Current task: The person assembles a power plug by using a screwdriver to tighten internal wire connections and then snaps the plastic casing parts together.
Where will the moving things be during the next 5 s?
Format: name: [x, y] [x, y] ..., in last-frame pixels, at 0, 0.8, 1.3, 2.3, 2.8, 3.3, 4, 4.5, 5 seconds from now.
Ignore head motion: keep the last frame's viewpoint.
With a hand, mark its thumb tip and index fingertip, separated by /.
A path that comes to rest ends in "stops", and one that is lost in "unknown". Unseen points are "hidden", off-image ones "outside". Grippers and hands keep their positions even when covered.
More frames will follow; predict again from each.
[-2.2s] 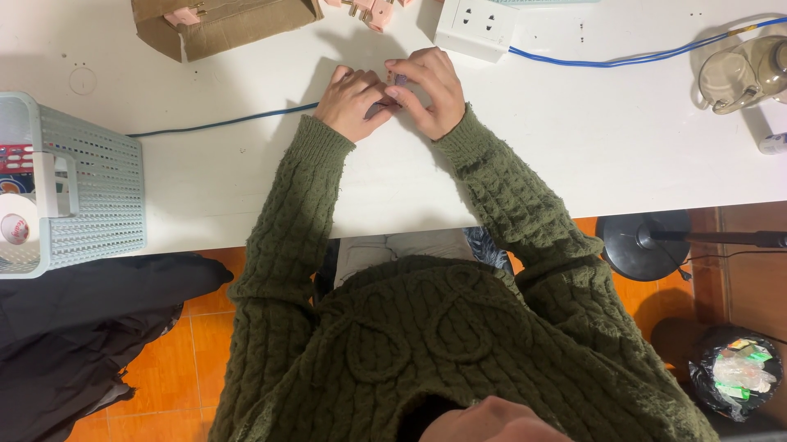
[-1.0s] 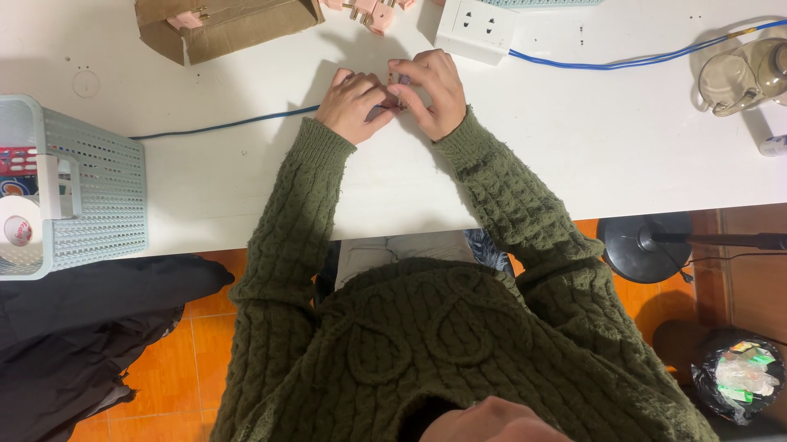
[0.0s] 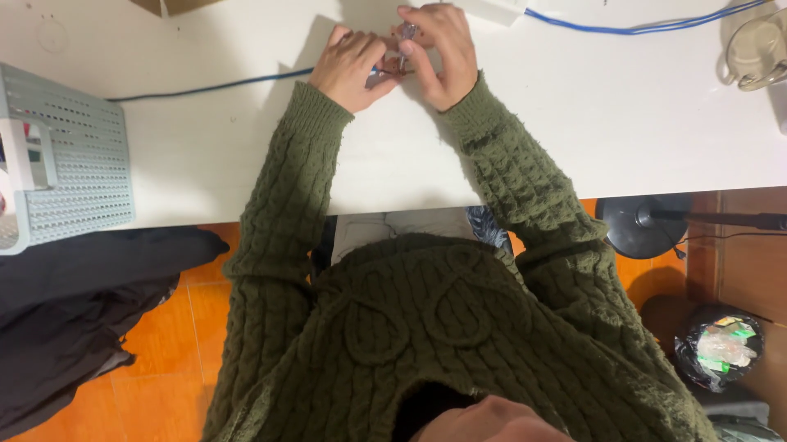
small clear-handled screwdriver: [406, 37] [406, 40] [407, 38] [405, 36] [404, 39] [426, 24] [428, 25] [423, 22] [412, 33]
left hand: [396, 78]/[381, 64] [395, 79]/[391, 54] [390, 76]/[396, 43] [391, 75]/[396, 45] [393, 76]/[392, 50] [383, 49]/[379, 37] [391, 56]/[384, 42] [398, 77]/[390, 64] [398, 80]/[379, 71]
right hand: [407, 42]/[403, 14] [400, 44]/[402, 21] [406, 45]/[403, 17] [399, 45]/[399, 15] [397, 46]/[397, 17] [433, 10]/[433, 3] [432, 16]/[431, 13] [421, 25]/[423, 6] [409, 37]/[411, 22]

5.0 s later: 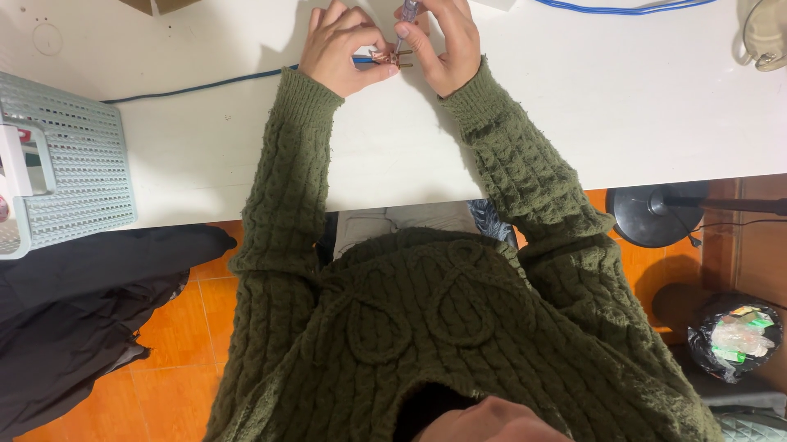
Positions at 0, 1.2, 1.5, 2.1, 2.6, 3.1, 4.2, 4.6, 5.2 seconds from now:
blue power cable: [219, 83] [202, 81] [197, 83] stops
left hand: [396, 69]/[376, 60] [396, 65]/[379, 57] [396, 64]/[382, 55] [397, 64]/[383, 54] [393, 62]/[386, 53] [405, 60]/[390, 39] [407, 57]/[382, 49] [407, 58]/[386, 51] [405, 56]/[388, 51]
right hand: [404, 23]/[406, 7] [393, 29]/[392, 3] stops

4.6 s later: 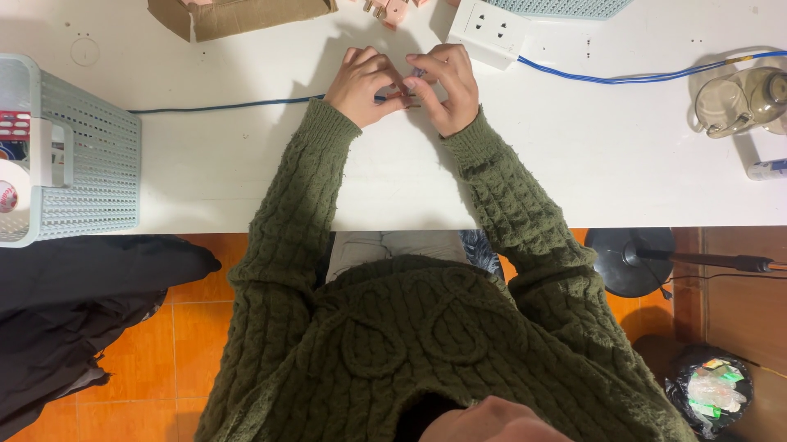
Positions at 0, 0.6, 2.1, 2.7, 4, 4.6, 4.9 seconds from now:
small clear-handled screwdriver: [417, 74] [415, 72] [417, 71] [421, 70] [446, 82] [451, 77] [454, 80]
right hand: [413, 76]/[411, 59] [415, 76]/[410, 56] [414, 76]/[411, 56] [415, 72]/[413, 56] [427, 86]/[434, 68] [431, 85]/[434, 73] [430, 85]/[442, 70]

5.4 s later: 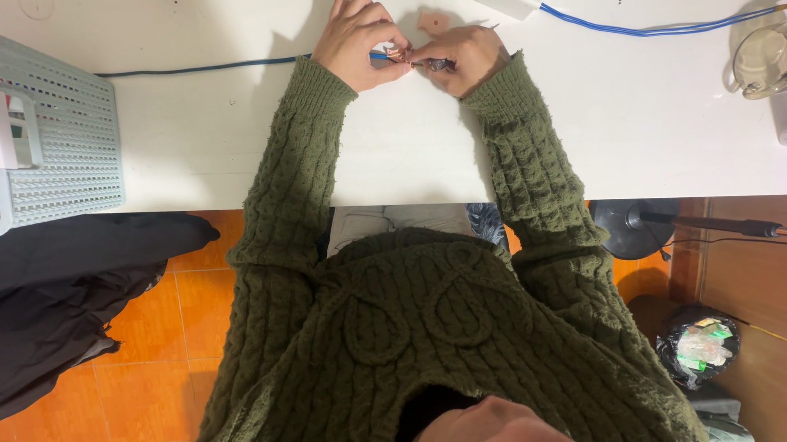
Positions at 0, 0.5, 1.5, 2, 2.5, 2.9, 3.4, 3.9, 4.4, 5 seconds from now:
small clear-handled screwdriver: [443, 63] [457, 30] [435, 49] [432, 49] [426, 33] [419, 31] [412, 25] [415, 15] [425, 0] [428, 3]
pink plug body with brass prongs: [400, 55] [403, 56] [400, 57] [399, 57] [377, 18] outside outside [379, 7] [392, 0] [395, 1]
pink plug cover: [433, 22] [431, 23] [400, 55] [399, 56] [376, 17] outside outside [377, 6] outside [394, 1]
blue power cable: [219, 66] [220, 67] [214, 66] [212, 68] [201, 55] [195, 48] [191, 43] [190, 40] [196, 37] [199, 38]
left hand: [409, 65]/[400, 54] [409, 65]/[405, 54] [383, 70]/[382, 45] [397, 54]/[382, 55] outside outside outside [378, 4]/outside [379, 4]/outside [380, 2]/outside
right hand: [418, 63]/[404, 59] [432, 27]/[437, 6] [399, 68]/[406, 43] [391, 67]/[400, 45] [400, 28]/[389, 30] [382, 30]/[378, 27] [382, 27]/[380, 30] [393, 8]/[389, 9] [392, 7]/outside [395, 2]/outside

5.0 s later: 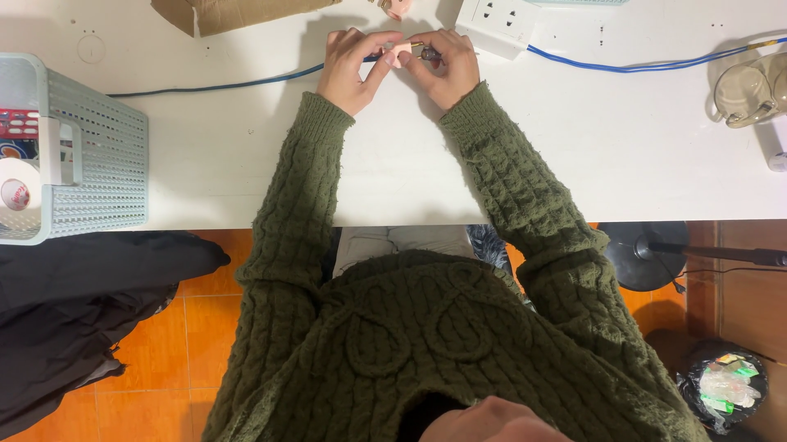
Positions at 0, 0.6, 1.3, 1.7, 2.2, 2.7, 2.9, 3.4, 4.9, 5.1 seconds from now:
small clear-handled screwdriver: [432, 54] [435, 57] [415, 59] [410, 59] [410, 59] [408, 62] [409, 62] [409, 61] [423, 37] [434, 30]
pink plug body with brass prongs: [402, 53] [399, 59] [371, 20] [372, 23] [369, 23] [368, 22] [370, 25] [383, 53] [384, 33] [359, 8]
pink plug cover: [401, 53] [398, 59] [369, 21] [371, 24] [368, 24] [367, 24] [369, 26] [383, 53] [382, 34] [357, 9]
blue power cable: [231, 85] [231, 87] [235, 112] [226, 113] [221, 112] [219, 113] [219, 111] [214, 102] stops
small dark screw: hidden hidden hidden hidden hidden hidden hidden hidden [383, 40] [355, 13]
left hand: [389, 54]/[401, 39] [402, 62]/[398, 51] [360, 32]/[362, 14] [364, 35]/[363, 32] [358, 34]/[361, 28] [359, 32]/[361, 28] [361, 32]/[364, 31] [379, 48]/[391, 51] [376, 38]/[383, 36] [345, 16]/[355, 16]
right hand: [402, 53]/[407, 46] [410, 50]/[412, 49] [395, 55]/[389, 59] [388, 58]/[382, 63] [380, 60]/[383, 53] [386, 62]/[384, 66] [387, 59]/[382, 64] [396, 52]/[383, 49] [410, 33]/[405, 25] [424, 28]/[413, 7]

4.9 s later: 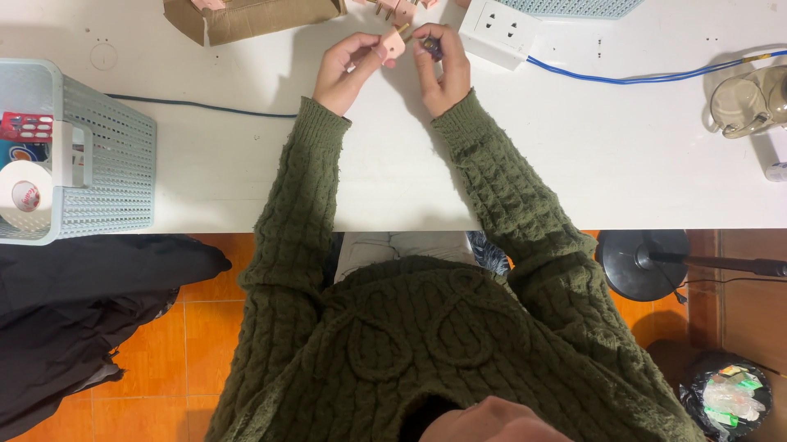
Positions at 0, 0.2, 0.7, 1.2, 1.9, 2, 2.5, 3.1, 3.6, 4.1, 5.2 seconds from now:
small clear-handled screwdriver: [432, 47] [443, 41] [418, 48] [410, 54] [407, 50] [407, 50] [413, 48] stops
pink plug body with brass prongs: [393, 43] [370, 19] [354, 19] [362, 22] [362, 20] [362, 21] [372, 18] [378, 22] [380, 22] [377, 20] [374, 17]
pink plug cover: [392, 44] [368, 20] [354, 20] [362, 23] [362, 22] [362, 22] [373, 19] [380, 23] [381, 23] [378, 22] [375, 18]
blue power cable: [228, 109] [226, 114] [225, 117] [229, 116] [232, 117] [231, 117] [236, 120] stops
small dark screw: [392, 49] [366, 24] [356, 18] [362, 23] [364, 24] [364, 24] hidden hidden hidden hidden hidden
left hand: [386, 48]/[393, 46] [356, 27]/[366, 26] [346, 21]/[354, 17] [352, 26]/[358, 22] [351, 26]/[356, 25] [349, 26]/[355, 24] [366, 32]/[361, 31] [371, 36]/[367, 36] [370, 37]/[367, 40] [369, 35]/[365, 40] [366, 34]/[362, 36]
right hand: [419, 43]/[414, 35] [433, 38]/[423, 19] [414, 52]/[422, 45] [407, 56]/[410, 52] [413, 54]/[404, 54] [415, 51]/[407, 54] [409, 56]/[422, 42] [405, 55]/[417, 49] stops

